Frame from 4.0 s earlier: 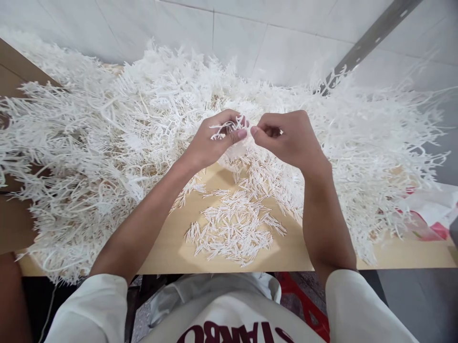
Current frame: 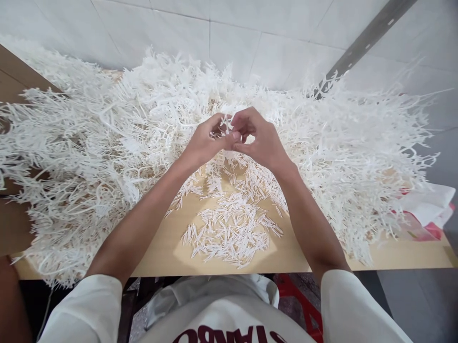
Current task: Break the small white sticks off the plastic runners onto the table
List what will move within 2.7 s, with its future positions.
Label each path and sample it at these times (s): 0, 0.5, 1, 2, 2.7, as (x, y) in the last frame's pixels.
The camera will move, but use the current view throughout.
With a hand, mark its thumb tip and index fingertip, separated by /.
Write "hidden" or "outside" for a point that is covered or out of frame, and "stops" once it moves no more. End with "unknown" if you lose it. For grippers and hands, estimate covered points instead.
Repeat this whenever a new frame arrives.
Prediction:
white branched plastic runner: (225, 126) (227, 140) (223, 137) (220, 138) (201, 121)
left hand: (242, 134)/(230, 134) (228, 134)/(218, 143) (221, 144)/(213, 144) (224, 129)/(213, 141) (213, 115)/(210, 130)
right hand: (228, 146)/(233, 127) (227, 149)/(234, 149) (227, 155)/(217, 158) (223, 147)/(235, 155) (213, 201)/(230, 205)

